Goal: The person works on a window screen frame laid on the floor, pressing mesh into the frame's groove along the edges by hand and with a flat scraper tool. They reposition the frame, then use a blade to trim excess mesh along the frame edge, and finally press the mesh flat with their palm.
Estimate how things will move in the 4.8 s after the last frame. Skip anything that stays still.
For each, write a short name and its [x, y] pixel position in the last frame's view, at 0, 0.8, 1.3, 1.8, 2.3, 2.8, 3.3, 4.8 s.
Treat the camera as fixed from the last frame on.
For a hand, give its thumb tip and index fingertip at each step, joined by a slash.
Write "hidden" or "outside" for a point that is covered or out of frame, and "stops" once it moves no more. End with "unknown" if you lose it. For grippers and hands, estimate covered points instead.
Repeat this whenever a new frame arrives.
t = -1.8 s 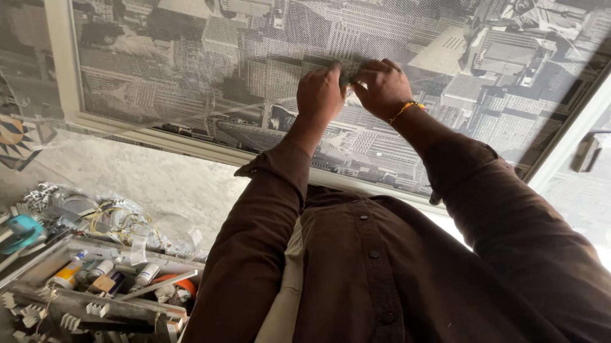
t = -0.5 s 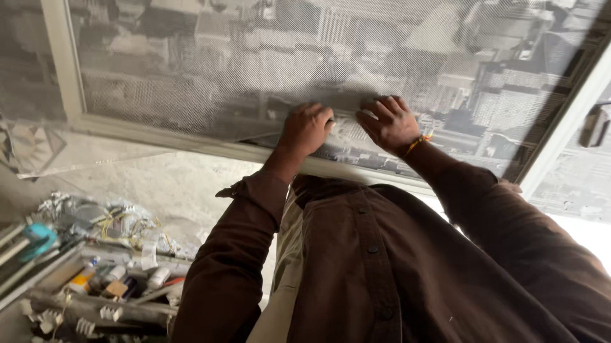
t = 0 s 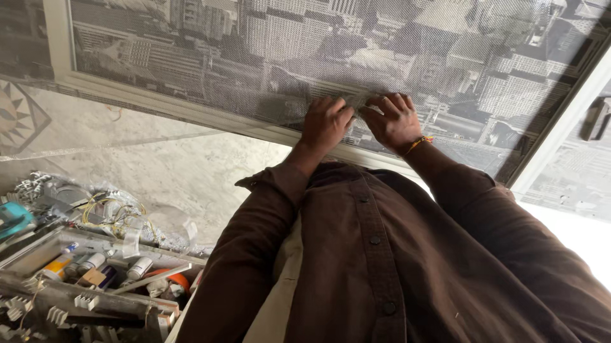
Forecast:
grey wire mesh sheet: [220, 62] [224, 44] [243, 40] [248, 58] [250, 59] [253, 54] [256, 50] [256, 42]
left hand: [353, 119]/[349, 111] [352, 102]/[345, 96] [372, 111]/[369, 106] [366, 92]/[364, 84] [376, 97]/[366, 93] [377, 96]/[380, 90] [384, 95]/[375, 89] [409, 97]/[409, 87]
right hand: [363, 116]/[361, 109] [359, 101]/[365, 98] [380, 113]/[383, 109] [378, 103]/[383, 95] [379, 95]/[381, 93] [398, 100]/[400, 93] [394, 92]/[395, 91] [425, 97]/[427, 91]

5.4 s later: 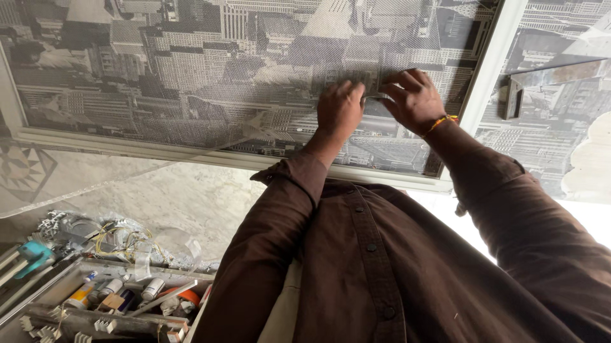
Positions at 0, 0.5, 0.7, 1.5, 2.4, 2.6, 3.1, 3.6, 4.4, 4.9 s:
grey wire mesh sheet: [200, 71] [198, 70] [200, 71] [201, 60] [205, 58] [207, 57] [209, 53] [180, 32] outside outside
left hand: [361, 94]/[357, 92] [375, 99]/[367, 96] [372, 95]/[365, 86] [384, 89]/[376, 81] [398, 85]/[392, 76] [406, 92]/[400, 78] [416, 74]/[400, 73] [250, 121]/[228, 105] [209, 192]/[183, 165] [121, 156]/[101, 164]
right hand: [379, 99]/[382, 90] [382, 96]/[380, 92] [377, 93]/[380, 86] [390, 88]/[399, 83] [408, 83]/[411, 74] [415, 83]/[415, 73] [420, 68]/[425, 61] [386, 102]/[384, 96] outside [389, 81]/[407, 71]

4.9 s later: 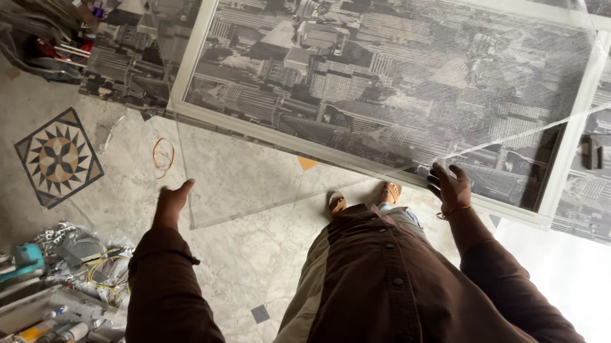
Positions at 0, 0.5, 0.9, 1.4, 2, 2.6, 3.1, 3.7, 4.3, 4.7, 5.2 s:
grey wire mesh sheet: [353, 81] [342, 79] [343, 97] [359, 98] [381, 104] [396, 111] [389, 100] [370, 86] [362, 89] [351, 107] [354, 102]
left hand: [194, 178]/[169, 182] [217, 203]/[216, 199] [230, 240]/[228, 236] [373, 225]/[371, 223] [338, 178]/[341, 175] [246, 111]/[236, 126] [227, 120]/[199, 113] [199, 101]/[176, 82] [202, 121]/[178, 104] [348, 173]/[350, 156] [420, 206]/[421, 197]
right hand: [437, 166]/[447, 164] [418, 143]/[449, 135] [416, 126]/[448, 100] [480, 167]/[492, 143] [513, 230]/[541, 211] [563, 253]/[585, 235] [540, 263]/[570, 248] [517, 251]/[544, 236] [523, 218]/[552, 206] [518, 208]/[533, 205] [490, 207]/[501, 206]

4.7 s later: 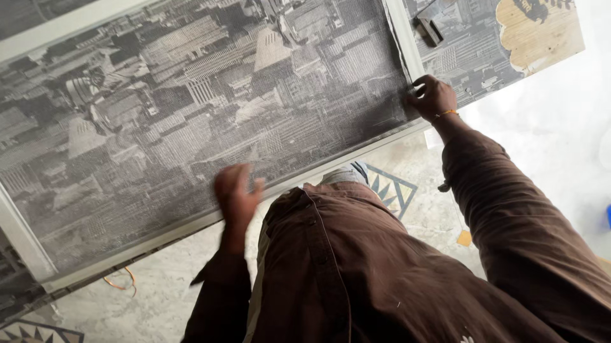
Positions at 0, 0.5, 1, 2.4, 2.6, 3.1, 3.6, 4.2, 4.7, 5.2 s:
grey wire mesh sheet: [215, 119] [209, 121] [210, 134] [204, 130] [203, 130] [199, 128] [197, 139] [200, 139] [197, 138] [193, 132]
left hand: [259, 182]/[248, 168] [336, 158]/[331, 149] [336, 153]/[331, 153] [335, 151]/[329, 152] [336, 150]/[332, 150] [342, 154]/[330, 145] [325, 170]/[311, 158] [316, 161]/[311, 161] [316, 161]/[313, 161] [345, 173]/[319, 160]
right hand: [405, 96]/[414, 84] [386, 112]/[394, 103] [390, 147]/[392, 130] [383, 153]/[383, 133] [379, 152]/[369, 127] [373, 159]/[360, 135] [377, 158]/[363, 135] [377, 159]/[364, 134] [378, 159]/[368, 136] [392, 60]/[398, 54]

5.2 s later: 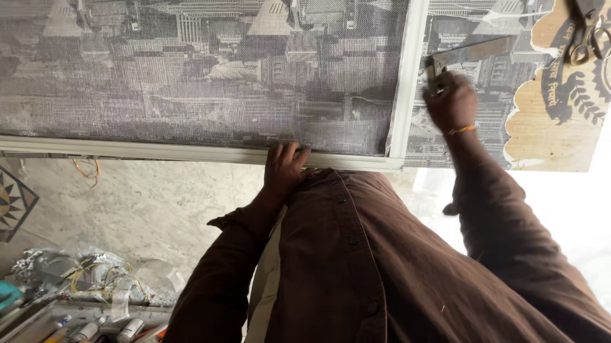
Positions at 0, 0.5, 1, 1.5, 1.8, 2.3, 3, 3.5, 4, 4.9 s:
grey wire mesh sheet: [196, 62] [206, 83] [230, 90] [312, 116] [316, 120] [311, 115] [315, 111] [305, 110] stops
metal try square: [458, 55] [484, 57] [406, 115] [375, 135] [368, 139] [383, 137] [382, 144] [384, 138] stops
left hand: [321, 172]/[306, 148] [329, 172]/[317, 151] [346, 180]/[342, 158] [367, 185]/[358, 169] [362, 177]/[354, 167] [376, 176]/[368, 167] [374, 166]/[369, 166] stops
right hand: [423, 87]/[432, 84] [489, 56]/[491, 56] [442, 110]/[436, 109] [387, 119]/[396, 113] [377, 127]/[384, 124] [394, 122]/[400, 118] [388, 136]/[396, 130] [383, 130]/[397, 117] stops

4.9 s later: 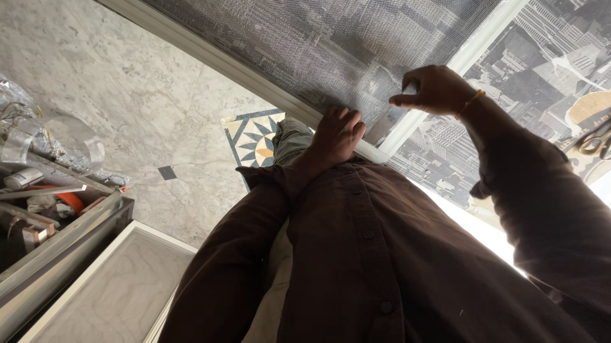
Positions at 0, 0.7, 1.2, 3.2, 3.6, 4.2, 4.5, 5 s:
grey wire mesh sheet: [325, 33] [348, 39] [371, 39] hidden [345, 28] [347, 16] [353, 26] [358, 32]
metal try square: [392, 114] [387, 92] [354, 89] [304, 34] [271, 27] [246, 45] [271, 39] [282, 55]
left hand: [358, 133]/[356, 132] [309, 95]/[270, 67] [286, 80]/[239, 75] unknown
right hand: [389, 104]/[408, 99] [394, 81]/[414, 79] [352, 85]/[372, 79] [316, 16]/[326, 7] [274, 4]/outside [241, 45]/[251, 26] [280, 30]/[288, 20] [286, 54]/[295, 45]

